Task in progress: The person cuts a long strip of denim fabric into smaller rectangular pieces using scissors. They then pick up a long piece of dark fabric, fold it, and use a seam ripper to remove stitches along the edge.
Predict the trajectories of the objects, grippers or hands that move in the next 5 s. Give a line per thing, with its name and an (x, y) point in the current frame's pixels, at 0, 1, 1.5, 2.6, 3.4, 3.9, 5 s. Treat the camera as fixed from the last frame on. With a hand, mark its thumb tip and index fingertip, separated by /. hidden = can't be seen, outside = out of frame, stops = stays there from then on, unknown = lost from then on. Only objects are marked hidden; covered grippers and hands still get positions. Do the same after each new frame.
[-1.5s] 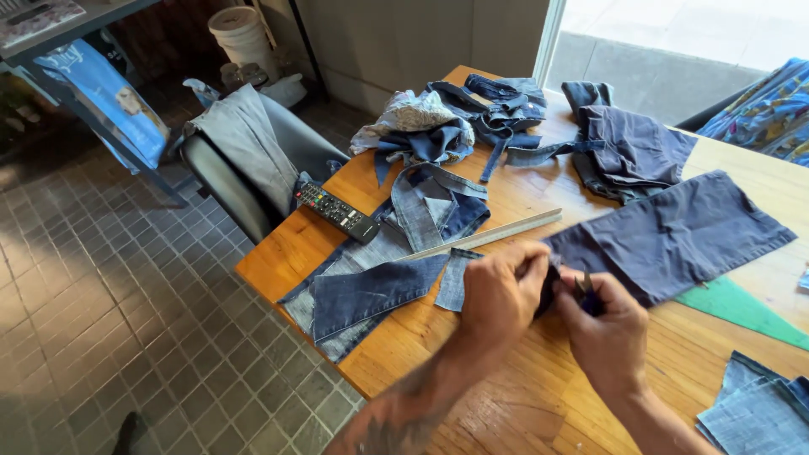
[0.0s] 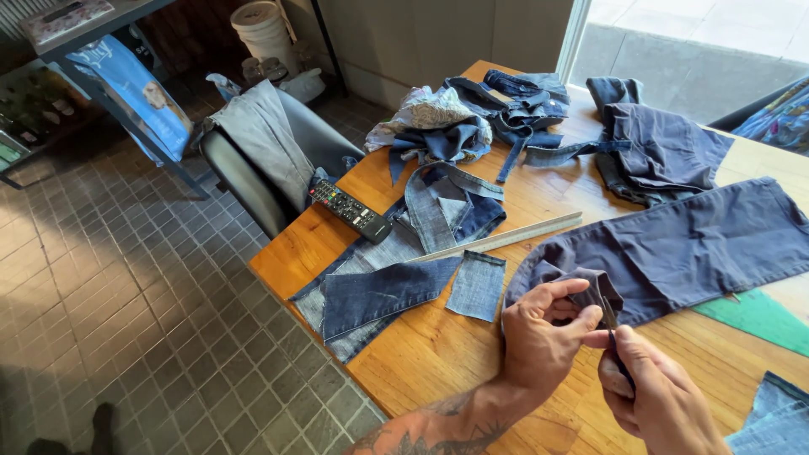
long dark purple trouser-leg fabric: (657, 255) (680, 257) (682, 255) (685, 257) (683, 258) (687, 253) (685, 251)
small thread snips with dark blue handle: (614, 339) (609, 360) (614, 353) (620, 352) (629, 347) (614, 333) (608, 334)
left hand: (598, 310)/(588, 285) (610, 325)/(593, 285) (598, 329)/(600, 290) (602, 326)/(608, 293) (609, 325)/(594, 285) (604, 330)/(599, 293) (615, 334)/(598, 290)
right hand: (621, 334)/(583, 338) (608, 331)/(585, 358) (612, 327)/(598, 360) (616, 329)/(609, 361) (628, 371)/(629, 326) (608, 344)/(619, 321) (597, 347)/(617, 329)

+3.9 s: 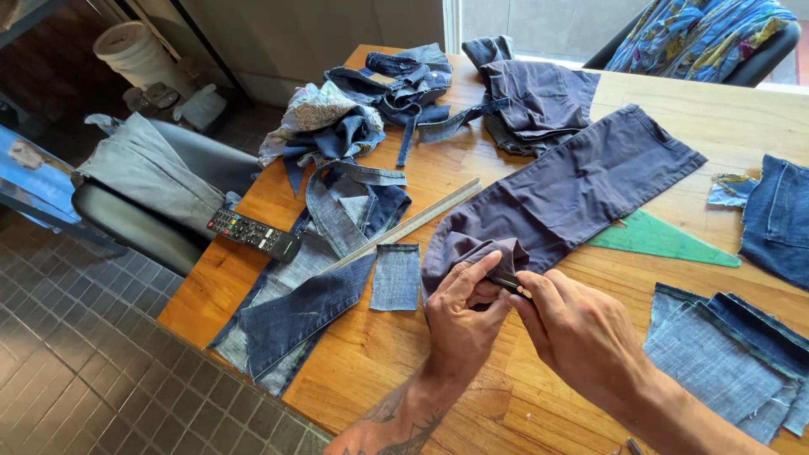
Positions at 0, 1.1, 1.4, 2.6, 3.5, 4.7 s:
right hand: (515, 301)/(520, 277) (507, 307)/(522, 284) (507, 310)/(531, 294) (510, 298)/(539, 310) stops

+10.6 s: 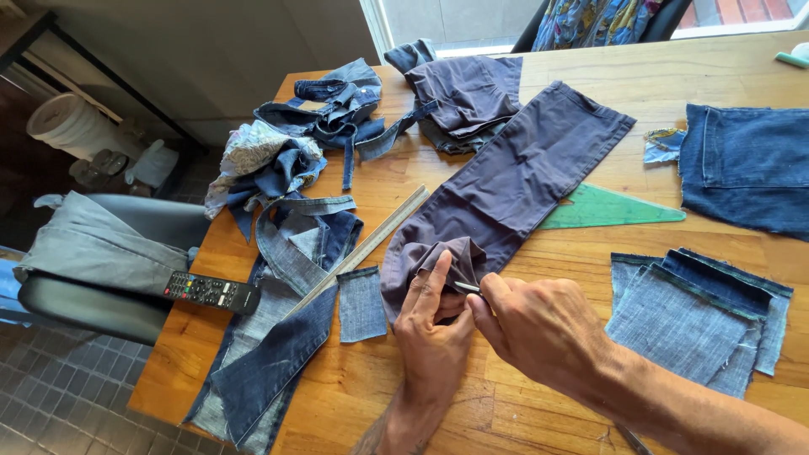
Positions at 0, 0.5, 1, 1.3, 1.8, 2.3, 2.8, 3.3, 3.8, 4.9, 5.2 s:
long dark purple trouser-leg fabric: (501, 186) (502, 186) (502, 188) (500, 185) (501, 186) (503, 188) (505, 191) (507, 193) (503, 220) (529, 264) (534, 269)
small thread snips with dark blue handle: (474, 289) (473, 289) (476, 288) (474, 288) (474, 292) (471, 293) (474, 296) (476, 288) (498, 335) outside outside
left hand: (474, 297)/(446, 256) (475, 297)/(450, 259) (475, 295)/(449, 257) (474, 298)/(449, 258) (475, 296)/(449, 257) (479, 298)/(449, 257) (480, 300)/(447, 257) (481, 299)/(446, 254) (488, 379)/(458, 306) (508, 416)/(502, 421) (529, 419)/(515, 427)
right hand: (472, 300)/(502, 306) (471, 302)/(502, 307) (473, 300)/(503, 303) (472, 299)/(502, 302) (469, 301)/(500, 303) (469, 304)/(499, 307) (470, 306)/(502, 302) (470, 302)/(497, 292) (503, 343)/(497, 331) (563, 442)/(555, 422) outside/(583, 450)

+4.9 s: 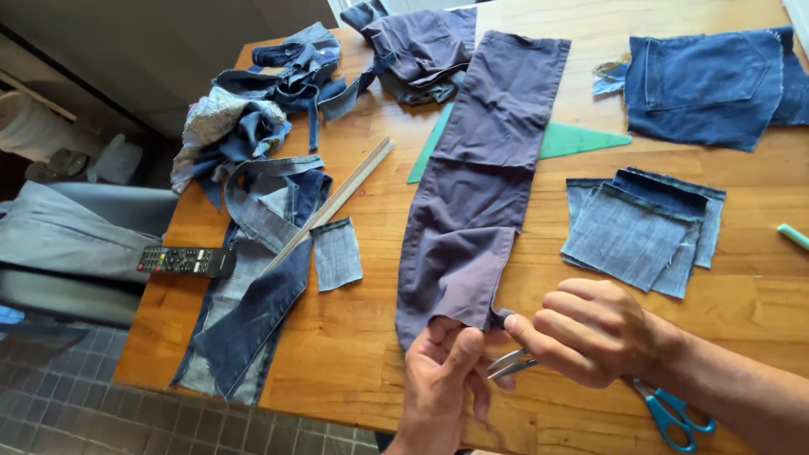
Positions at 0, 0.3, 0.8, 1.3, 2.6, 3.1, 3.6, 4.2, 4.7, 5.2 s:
long dark purple trouser-leg fabric: (480, 187) (486, 191) (498, 194) (497, 194) (490, 201) (491, 199) (491, 200) (492, 201) stops
small thread snips with dark blue handle: (516, 361) (532, 379) (556, 377) (540, 383) (526, 368) (521, 359) stops
left hand: (475, 332)/(472, 342) (495, 333)/(483, 343) (503, 343)/(523, 352) (504, 346)/(516, 328) (497, 356)/(513, 324) (492, 352)/(513, 319) (491, 351)/(512, 319) (491, 355)/(510, 315) (499, 362)/(529, 328) (495, 358)/(536, 332)
right hand: (520, 337)/(512, 320) (541, 359)/(540, 342) (558, 373)/(546, 346) (546, 383)/(538, 417) (533, 378)/(541, 412) stops

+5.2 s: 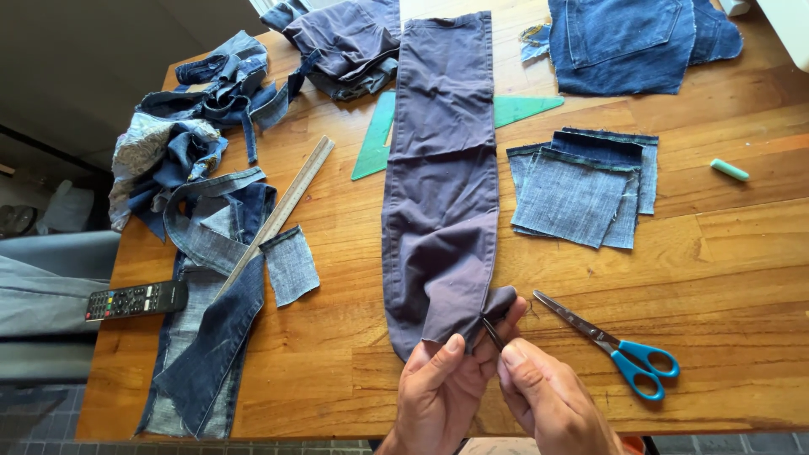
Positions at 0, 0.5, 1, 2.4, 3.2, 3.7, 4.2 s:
small thread snips with dark blue handle: (497, 339) (496, 339) (498, 332) (544, 291) (518, 337) (506, 342) (533, 306)
left hand: (461, 340)/(500, 306) (460, 338)/(494, 296) (468, 342)/(491, 291) (455, 330)/(486, 314) (454, 336)/(460, 281) (454, 340)/(479, 321) (449, 329)/(474, 323)
right hand: (509, 350)/(518, 385) (509, 351)/(516, 387) (510, 344)/(520, 386) (513, 310)/(512, 314) (523, 353)/(520, 371) (518, 352)/(538, 395) (502, 320)/(508, 332)

